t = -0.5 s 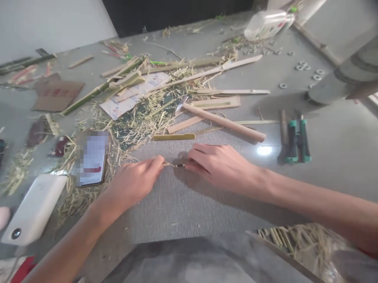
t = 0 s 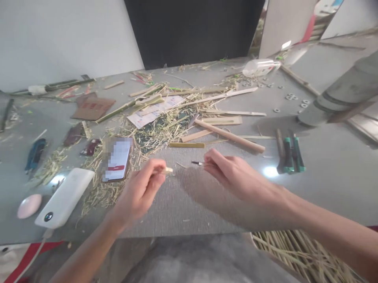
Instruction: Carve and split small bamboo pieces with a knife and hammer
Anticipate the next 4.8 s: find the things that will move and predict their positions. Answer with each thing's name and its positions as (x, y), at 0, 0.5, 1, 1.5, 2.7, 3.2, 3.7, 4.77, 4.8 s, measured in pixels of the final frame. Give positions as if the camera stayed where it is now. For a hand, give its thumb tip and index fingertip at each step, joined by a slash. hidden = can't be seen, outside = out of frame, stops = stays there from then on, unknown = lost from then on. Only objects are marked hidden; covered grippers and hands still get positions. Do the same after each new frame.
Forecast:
wooden-handled carving knife: (206, 164) (199, 182) (200, 152) (205, 158) (201, 167) (202, 171) stops
short bamboo piece: (165, 170) (170, 180) (189, 165) (182, 161) (186, 169) (187, 172) stops
left hand: (161, 175)/(166, 172) (175, 185)/(174, 188) (193, 166)/(186, 173) (188, 162)/(184, 168) (186, 168)/(182, 172) (186, 172)/(180, 176) stops
right hand: (206, 167)/(210, 169) (203, 183)/(212, 196) (193, 159)/(198, 169) (200, 156)/(206, 165) (204, 165)/(212, 172) (206, 172)/(212, 175) (203, 167)/(212, 174) stops

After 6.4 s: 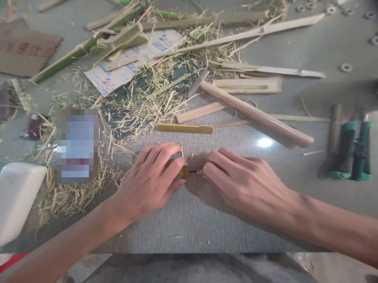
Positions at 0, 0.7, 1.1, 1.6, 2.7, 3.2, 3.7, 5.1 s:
short bamboo piece: (183, 172) (183, 171) (180, 180) (168, 174) (178, 170) (180, 167) (178, 167) (182, 173)
left hand: (187, 179)/(182, 167) (179, 171)/(174, 175) (183, 180)/(179, 175) (171, 174)/(172, 178) (176, 172)/(176, 174) (170, 165)/(177, 163) (173, 166)/(173, 169) (174, 170)/(171, 178)
right hand: (211, 172)/(216, 179) (207, 169)/(211, 176) (207, 178)/(204, 177) (207, 181)/(197, 178) (210, 176)/(209, 180) (209, 173)/(209, 177) (212, 172)/(211, 177) (205, 176)/(216, 187)

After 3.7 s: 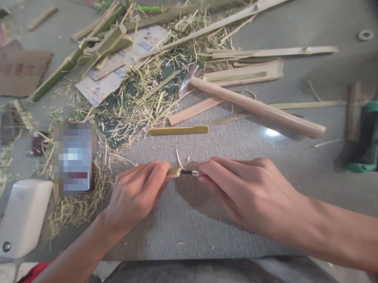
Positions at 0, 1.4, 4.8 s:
wooden-handled carving knife: (200, 173) (198, 178) (193, 155)
short bamboo piece: (173, 173) (178, 179) (157, 165)
left hand: (167, 173)/(168, 175) (169, 176)/(167, 185) (146, 173)/(146, 175)
right hand: (206, 177)/(208, 181) (200, 181)/(214, 191) (259, 124)/(263, 105)

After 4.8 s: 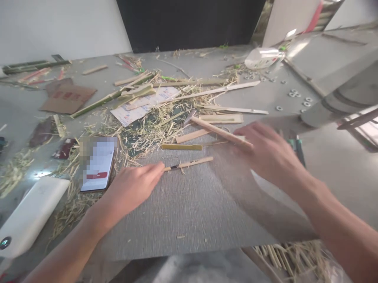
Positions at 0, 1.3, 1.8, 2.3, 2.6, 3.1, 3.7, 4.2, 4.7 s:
wooden-handled carving knife: (193, 163) (191, 152) (190, 159) (190, 159) (190, 159) (190, 159) (189, 159) stops
short bamboo piece: (166, 169) (163, 163) (165, 167) (165, 167) (165, 166) (165, 166) (163, 165) stops
wooden-handled hammer: (224, 134) (251, 179) (262, 194) (264, 193) (244, 192) (265, 190) (275, 195) (239, 198) hidden
left hand: (158, 173)/(157, 177) (156, 166)/(152, 174) (158, 171)/(152, 177) (158, 171)/(153, 177) (158, 171)/(153, 177) (157, 171)/(153, 176) (157, 170)/(151, 175) stops
right hand: (231, 146)/(232, 136) (263, 199)/(243, 195) (277, 223)/(257, 211) (272, 224)/(261, 206) (266, 221)/(254, 204) (269, 224)/(256, 204) (272, 232)/(260, 208) (264, 236)/(250, 212) unknown

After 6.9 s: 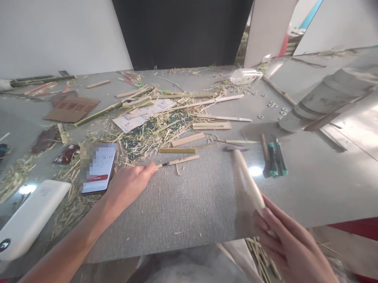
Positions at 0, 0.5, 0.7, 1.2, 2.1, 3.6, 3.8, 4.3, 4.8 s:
wooden-handled carving knife: (181, 160) (179, 160) (179, 160) (177, 160) (175, 160) (210, 148) (211, 127) (190, 119) (180, 119)
short bamboo piece: (159, 166) (156, 165) (157, 165) (156, 165) (154, 164) (181, 177) (181, 161) (176, 160) (174, 163)
wooden-handled hammer: (250, 186) (223, 193) (235, 187) (254, 182) (239, 180) (279, 49) hidden hidden hidden
left hand: (153, 171)/(148, 175) (152, 170)/(146, 174) (152, 170)/(146, 175) (151, 169)/(145, 173) (149, 168)/(144, 174) (182, 179)/(178, 195) (183, 165)/(185, 173) (182, 158)/(185, 163) (178, 153)/(179, 143)
right hand: (251, 214)/(244, 201) (247, 219)/(238, 206) (246, 219)/(238, 203) (249, 214)/(243, 200) (247, 209)/(241, 198) (219, 129)/(234, 133) (216, 110)/(235, 115) (190, 110)/(206, 105) (175, 117)/(188, 107)

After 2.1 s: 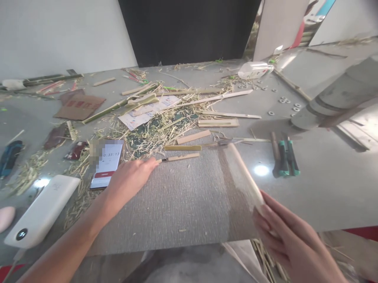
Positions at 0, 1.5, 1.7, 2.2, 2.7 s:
wooden-handled carving knife: (181, 157) (220, 146) (223, 123) (200, 114) (189, 114)
short bamboo piece: (159, 161) (187, 175) (187, 159) (182, 157) (180, 161)
wooden-handled hammer: (247, 180) (308, 31) hidden hidden hidden
left hand: (154, 165)/(150, 171) (189, 177)/(184, 194) (190, 163)/(191, 171) (189, 156)/(191, 161) (184, 150)/(186, 140)
right hand: (257, 211)/(249, 198) (231, 125)/(246, 129) (230, 104)/(250, 109) (200, 104)/(218, 98) (184, 112)/(198, 102)

